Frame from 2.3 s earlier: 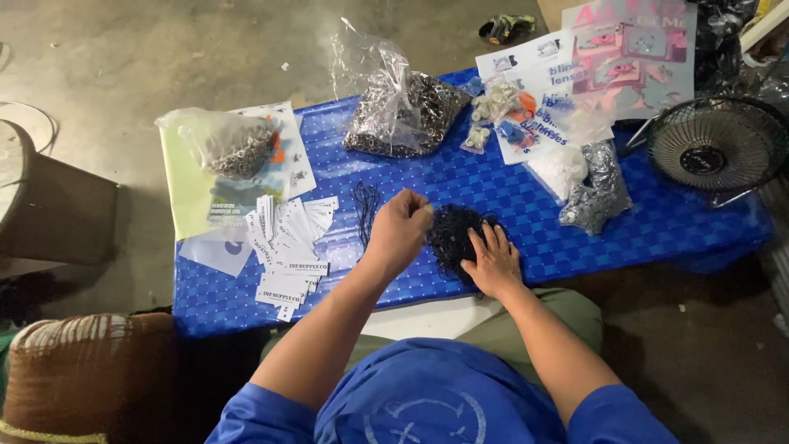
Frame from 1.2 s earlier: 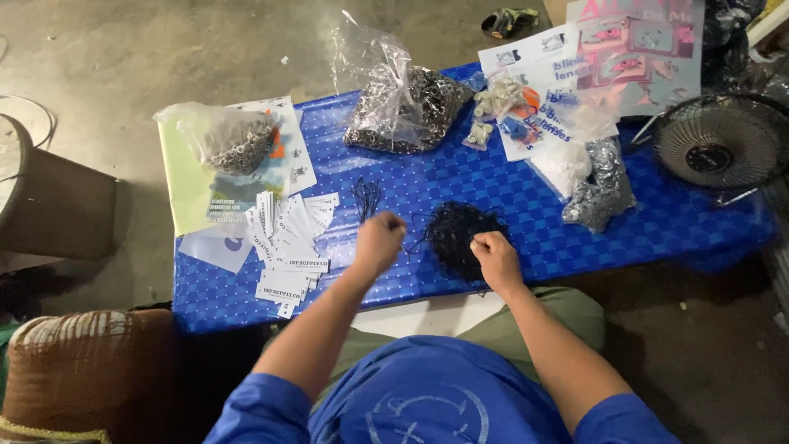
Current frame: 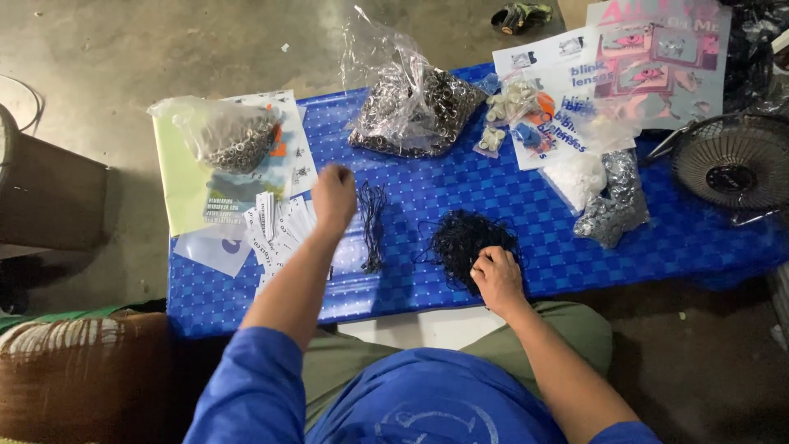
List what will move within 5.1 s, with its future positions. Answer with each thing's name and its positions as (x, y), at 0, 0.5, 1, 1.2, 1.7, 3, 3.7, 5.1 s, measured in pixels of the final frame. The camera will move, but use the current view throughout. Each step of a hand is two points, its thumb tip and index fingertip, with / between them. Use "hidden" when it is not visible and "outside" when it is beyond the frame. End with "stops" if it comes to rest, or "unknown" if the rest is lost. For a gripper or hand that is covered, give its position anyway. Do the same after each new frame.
black tag string: (354, 203) (358, 208) (372, 234) (371, 235) hidden hidden hidden hidden
left hand: (349, 177)/(352, 175) (353, 177)/(352, 178) (377, 257)/(374, 255) (378, 262)/(374, 261) (433, 266)/(428, 256) (359, 220)/(356, 223) (369, 263)/(366, 266) (420, 268)/(416, 272)
right hand: (474, 272)/(480, 275) (474, 273)/(481, 275) (474, 272)/(480, 274) (473, 271)/(479, 274) (468, 263)/(470, 265) (467, 281)/(475, 250) stops

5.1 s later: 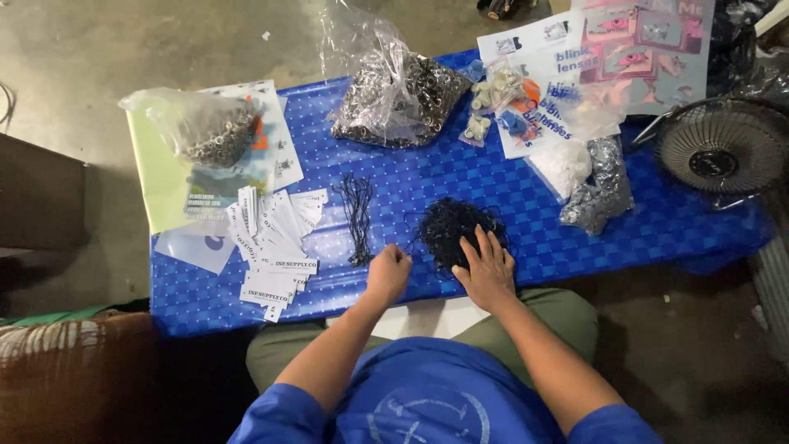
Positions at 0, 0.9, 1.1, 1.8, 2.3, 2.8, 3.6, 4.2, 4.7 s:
left hand: (409, 259)/(404, 263) (440, 251)/(443, 241) (434, 256)/(432, 249) (435, 234)/(436, 247) (442, 215)/(447, 230) (451, 209)/(454, 224) (426, 235)/(424, 242) (436, 268)/(427, 255) (429, 268)/(417, 244)
right hand: (455, 265)/(462, 240) (449, 276)/(462, 241) (446, 272)/(460, 241) (455, 269)/(464, 245) (455, 264)/(468, 246) (461, 258)/(469, 245) (482, 234)/(483, 236) (495, 214)/(490, 211) (479, 233)/(472, 237)

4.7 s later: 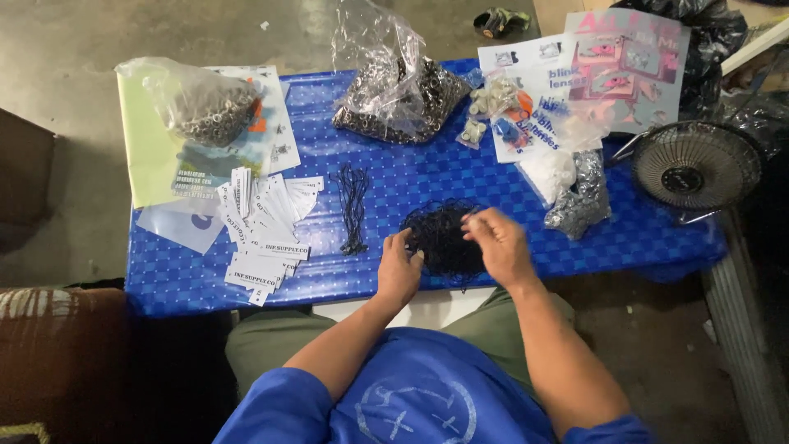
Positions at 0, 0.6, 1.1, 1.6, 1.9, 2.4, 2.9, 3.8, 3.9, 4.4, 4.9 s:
black tag string: hidden hidden hidden (433, 249) (426, 241) (365, 186) (348, 196) (353, 219) hidden hidden hidden
black tag string: hidden hidden hidden hidden hidden hidden hidden hidden hidden (458, 230) (488, 211)
left hand: (420, 255)/(409, 232) (417, 274)/(417, 270) (406, 264)/(403, 262) (429, 255)/(429, 257) (415, 235)/(420, 230) (362, 169)/(367, 162) (340, 174)/(341, 174) (362, 254)/(359, 236) (357, 256)/(355, 237) (376, 258)/(372, 239) (412, 249)/(416, 232)
right hand: (473, 220)/(467, 224) (467, 247)/(472, 231) (452, 261)/(454, 246) (418, 265)/(425, 245) (427, 251)/(435, 254) (438, 260)/(443, 260) (439, 261)/(443, 259) (435, 243)/(437, 240) (433, 245)/(436, 237) (457, 226)/(464, 228) (494, 194)/(498, 193)

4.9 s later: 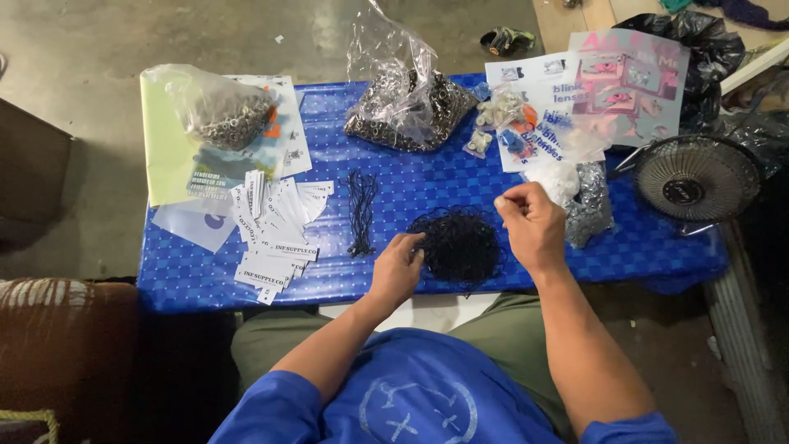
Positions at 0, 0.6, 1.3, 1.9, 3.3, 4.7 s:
black tag string: (496, 217) (452, 236) (453, 237) (455, 233) (428, 262) (360, 206)
left hand: (420, 254)/(424, 237) (453, 250)/(453, 226) (421, 239)/(422, 242) (464, 257)/(458, 222) (414, 238)/(418, 239) (364, 227)/(363, 226)
right hand: (501, 200)/(506, 200) (463, 237)/(461, 229) (485, 235)/(484, 236) (460, 240)/(459, 235) (446, 275)/(444, 281) (454, 284)/(449, 281)

